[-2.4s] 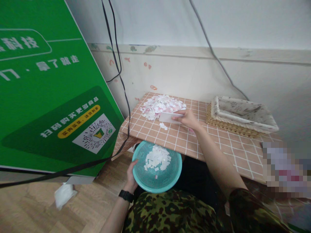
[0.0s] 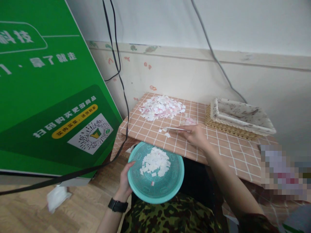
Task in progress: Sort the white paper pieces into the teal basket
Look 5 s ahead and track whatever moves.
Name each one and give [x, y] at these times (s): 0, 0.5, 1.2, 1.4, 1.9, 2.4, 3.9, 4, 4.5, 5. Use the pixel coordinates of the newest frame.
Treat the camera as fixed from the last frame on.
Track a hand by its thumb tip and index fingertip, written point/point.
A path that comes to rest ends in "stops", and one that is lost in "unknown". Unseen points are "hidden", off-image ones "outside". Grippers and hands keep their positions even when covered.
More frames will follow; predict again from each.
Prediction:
white scraper card: [177, 129] [179, 133] [176, 138] [177, 137] [172, 133] [168, 144] [167, 120] [166, 119] [164, 122] [161, 120]
small clump of white paper pieces: [166, 132] [166, 133] [165, 137] [165, 139] [160, 132] [158, 142] hidden hidden hidden hidden
right hand: [180, 131]/[175, 129] [185, 136]/[181, 134] [182, 142]/[176, 138] [183, 141]/[178, 138] [179, 137]/[174, 133] [176, 148]/[168, 144] [172, 121]/[169, 120] [171, 121]/[168, 120] [169, 123]/[165, 122] [166, 122]/[161, 119]

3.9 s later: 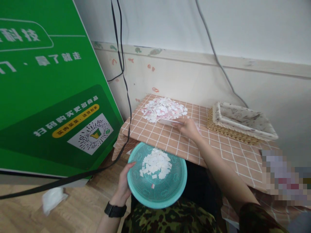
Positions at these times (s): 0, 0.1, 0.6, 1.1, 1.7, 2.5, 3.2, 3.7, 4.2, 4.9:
teal plastic basket: [157, 175] [157, 175] [157, 175] [157, 175] [157, 175] [158, 175] [157, 175] [156, 176] [156, 178] [162, 182]
white scraper card: [170, 122] [169, 122] [167, 124] [164, 122] [161, 120] [157, 122] [165, 123] [168, 130] [153, 134] [201, 123]
left hand: [137, 163]/[141, 162] [137, 163]/[141, 162] [137, 164]/[140, 162] [136, 164]/[140, 163] [136, 164]/[140, 163] [136, 164]/[140, 163] [136, 164]/[140, 163] [135, 165]/[139, 163] [137, 165]/[139, 165] [143, 169]/[146, 168]
right hand: [174, 124]/[171, 122] [174, 124]/[171, 122] [172, 125]/[168, 125] [169, 124]/[164, 121] [165, 123]/[161, 120] [161, 123]/[156, 121] [171, 124]/[168, 124] [173, 134]/[169, 131] [155, 131]/[154, 131] [205, 121]/[205, 119]

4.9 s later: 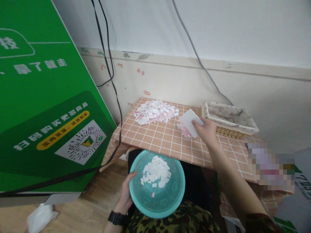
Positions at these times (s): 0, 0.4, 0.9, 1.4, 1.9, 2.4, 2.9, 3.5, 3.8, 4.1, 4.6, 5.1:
teal plastic basket: [157, 184] [157, 184] [157, 183] [157, 181] [157, 181] [159, 180] [159, 178] stops
white scraper card: [191, 122] [185, 115] [187, 116] [174, 119] [170, 119] [170, 122] [171, 124] [170, 124] [169, 125] [168, 126] [164, 127] [163, 127]
right hand: [195, 121]/[194, 119] [190, 118]/[188, 117] [193, 118]/[191, 116] [177, 120]/[177, 116] [174, 119]/[173, 115] [174, 121]/[173, 116] [175, 122]/[173, 117] [173, 121]/[172, 117] [172, 123]/[171, 119] [171, 123]/[169, 120] [169, 127]/[164, 123] [170, 129]/[165, 129]

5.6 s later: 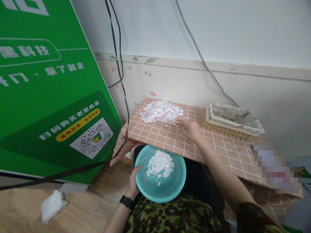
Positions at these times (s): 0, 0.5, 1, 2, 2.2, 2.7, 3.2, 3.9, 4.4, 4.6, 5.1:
white scraper card: [174, 121] [172, 121] [173, 122] [173, 133] [174, 133] [174, 133] [177, 129] [179, 130] [175, 126] [172, 126] [170, 125]
right hand: [179, 124]/[176, 120] [177, 122]/[174, 118] [176, 120]/[175, 114] [166, 124]/[164, 122] [167, 123]/[164, 121] [167, 123]/[164, 122] [168, 118]/[168, 117] [186, 117]/[188, 121] [177, 123]/[179, 122] [174, 123]/[177, 123] [172, 121]/[176, 123]

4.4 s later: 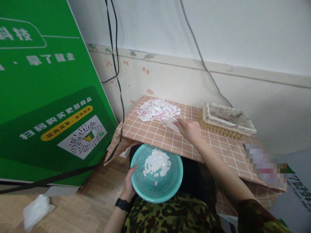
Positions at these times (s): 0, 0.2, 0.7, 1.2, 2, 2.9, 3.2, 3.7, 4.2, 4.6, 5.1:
white scraper card: [173, 126] [170, 125] [169, 124] [172, 128] [178, 129] [167, 120] [166, 121] [175, 124] [187, 128] [185, 128] [184, 129]
right hand: [176, 123]/[178, 122] [173, 122]/[175, 122] [171, 120]/[174, 122] [172, 119]/[176, 121] [182, 120]/[183, 122] [169, 120]/[169, 117] [169, 120]/[168, 118] [180, 124]/[179, 118] [190, 121]/[189, 118] [186, 121]/[185, 117] [185, 122]/[184, 118]

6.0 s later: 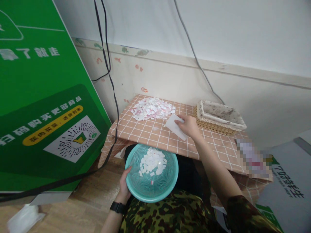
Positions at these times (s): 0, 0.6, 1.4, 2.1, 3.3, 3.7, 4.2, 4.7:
white scraper card: [176, 127] [177, 127] [155, 127] [180, 126] [171, 127] [165, 123] [167, 126] [175, 119]
right hand: [177, 120]/[177, 115] [177, 119]/[176, 115] [158, 121]/[159, 115] [183, 120]/[183, 114] [174, 120]/[173, 114] [168, 117]/[169, 112] [169, 119]/[169, 113] [176, 113]/[175, 108]

